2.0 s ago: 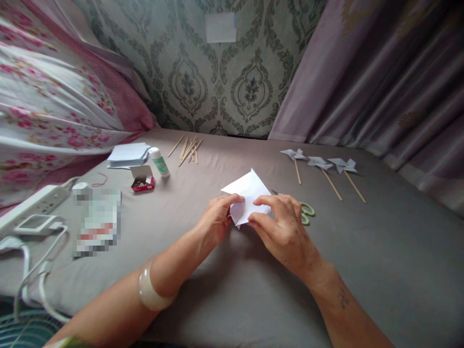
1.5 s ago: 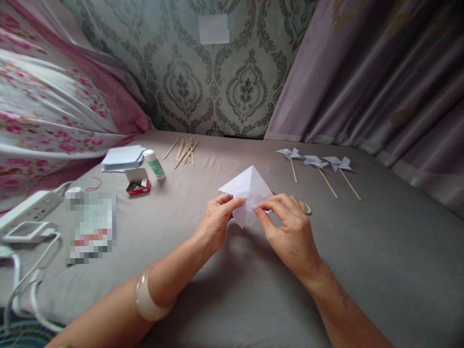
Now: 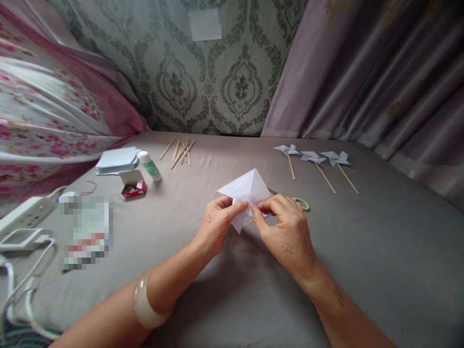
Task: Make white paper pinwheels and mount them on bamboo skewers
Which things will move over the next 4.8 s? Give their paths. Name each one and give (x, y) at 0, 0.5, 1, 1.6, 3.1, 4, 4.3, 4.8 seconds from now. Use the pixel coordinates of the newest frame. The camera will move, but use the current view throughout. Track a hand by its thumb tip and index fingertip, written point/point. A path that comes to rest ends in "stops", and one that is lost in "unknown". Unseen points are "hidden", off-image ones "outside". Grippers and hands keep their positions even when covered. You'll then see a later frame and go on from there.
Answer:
white paper pinwheel: (247, 198) (242, 198) (250, 205) (257, 206) (249, 201) (244, 198) (242, 197) (238, 194)
left hand: (250, 202)/(247, 206) (242, 201)/(239, 201) (252, 211)/(253, 207) (249, 198)/(251, 204) (246, 202)/(245, 198) (242, 198)/(239, 198) (241, 197)/(237, 195) (235, 194)/(233, 190)
right hand: (254, 207)/(258, 215) (270, 197)/(269, 206) (254, 210)/(249, 205) (255, 202)/(253, 197) (255, 196)/(249, 198) (263, 197)/(264, 198) (272, 195)/(276, 188) (255, 211)/(241, 208)

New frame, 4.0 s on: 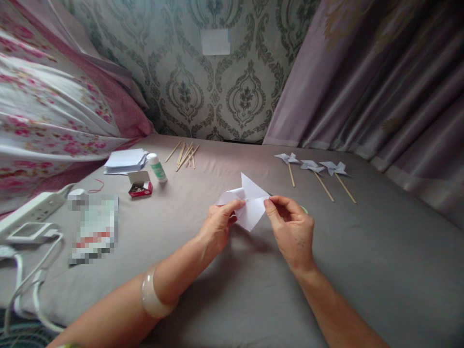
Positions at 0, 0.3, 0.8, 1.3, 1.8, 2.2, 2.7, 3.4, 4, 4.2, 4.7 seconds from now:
left hand: (246, 201)/(243, 201) (245, 200)/(241, 199) (240, 197)/(237, 194) (246, 201)/(242, 200) (250, 206)/(249, 204) (251, 208)/(250, 205) (253, 209)/(253, 206) (254, 210)/(254, 207) (253, 210)/(253, 207) (251, 209)/(250, 206) (243, 200)/(240, 197)
right hand: (266, 201)/(267, 202) (274, 199)/(278, 193) (258, 214)/(245, 210) (255, 211)/(248, 210) (259, 209)/(254, 209) (259, 210)/(255, 212) (260, 209)/(258, 211) (259, 210)/(256, 213) (257, 212)/(254, 213) (258, 210)/(254, 212) (278, 191)/(274, 196)

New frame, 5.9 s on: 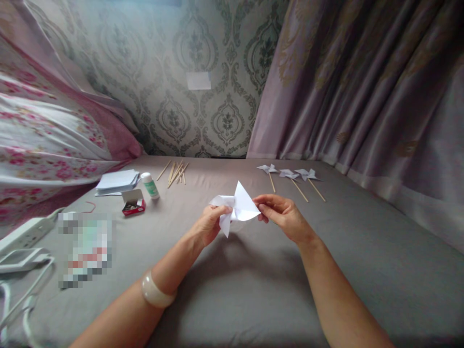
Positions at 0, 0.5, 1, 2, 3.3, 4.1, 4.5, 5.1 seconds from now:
white paper pinwheel: (236, 207) (236, 213) (236, 216) (238, 216) (240, 216) (235, 213) stops
left hand: (234, 210)/(235, 204) (235, 216)/(235, 212) (237, 218)/(238, 216) (241, 219)/(242, 217) (242, 220)/(244, 216) (235, 214)/(236, 211) (238, 218)/(238, 216) (239, 216)/(239, 216)
right hand: (257, 208)/(252, 203) (256, 214)/(251, 213) (249, 216)/(245, 217) (244, 216)/(241, 220) (245, 216)/(244, 219) (261, 194)/(259, 192) (235, 217)/(234, 215) (237, 215)/(234, 215)

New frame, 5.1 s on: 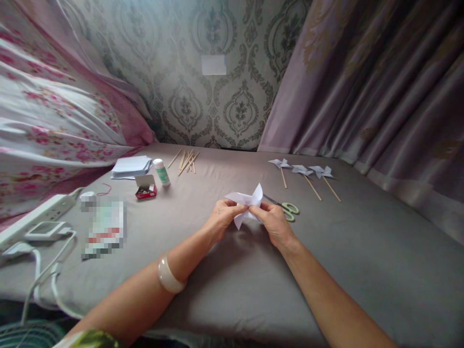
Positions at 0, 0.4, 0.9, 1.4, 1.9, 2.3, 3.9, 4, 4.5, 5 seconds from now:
white paper pinwheel: (247, 205) (244, 204) (222, 190) (227, 193) (226, 192) hidden hidden hidden (222, 191) (226, 190)
small metal thumbtack: hidden hidden hidden hidden hidden hidden (151, 182) (147, 181) (132, 181) (195, 175)
left hand: (249, 208)/(248, 208) (245, 209)/(244, 208) (224, 191)/(222, 193) (227, 194)/(224, 198) (226, 197)/(218, 201) unknown
right hand: (247, 207)/(244, 206) (242, 207)/(242, 206) (247, 176)/(250, 176) (140, 195)/(148, 195) (150, 190)/(154, 194) (152, 190)/(154, 190) (157, 179)/(157, 178) unknown

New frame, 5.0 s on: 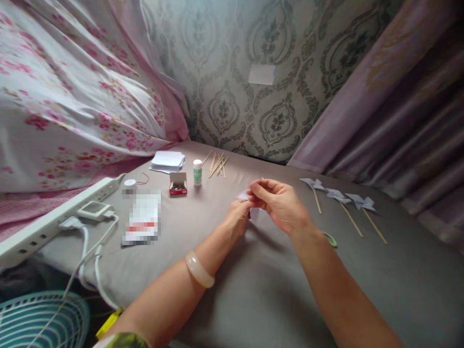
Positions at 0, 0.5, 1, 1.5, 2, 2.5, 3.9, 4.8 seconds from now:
white paper pinwheel: (265, 204) (274, 204) (281, 206) (282, 203) (283, 201) (285, 202) (285, 204) (289, 206)
small metal thumbtack: (250, 188) (305, 202) (287, 212) (285, 209) (285, 207) (287, 209) hidden hidden
right hand: (247, 184)/(250, 187) (311, 201)/(304, 200) (291, 213)/(287, 216) (291, 209)/(285, 211) (292, 208)/(286, 208) (292, 209)/(287, 208) (286, 208)/(282, 206) (289, 208)/(285, 208)

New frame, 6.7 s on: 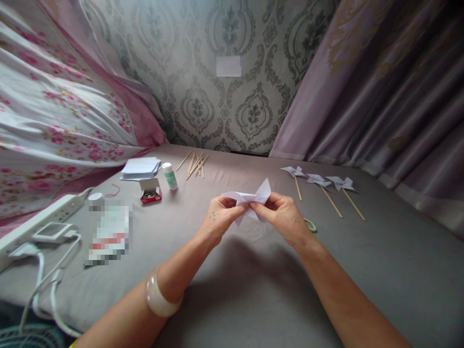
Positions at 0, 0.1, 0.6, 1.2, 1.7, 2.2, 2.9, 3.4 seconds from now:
white paper pinwheel: (250, 201) (251, 203) (247, 204) (249, 203) (250, 203) (269, 198) (286, 209) (276, 212)
left hand: (255, 205)/(253, 202) (255, 205)/(253, 203) (252, 210)/(252, 208) (253, 208)/(252, 207) (253, 205)/(251, 206) (228, 191)/(233, 197) (215, 190)/(214, 191) (195, 177)/(198, 174)
right hand: (249, 204)/(249, 202) (249, 204)/(248, 202) (247, 206)/(246, 203) (248, 207)/(247, 203) (249, 208)/(249, 203) (270, 198)/(274, 198) (284, 210)/(290, 210) (274, 213)/(279, 211)

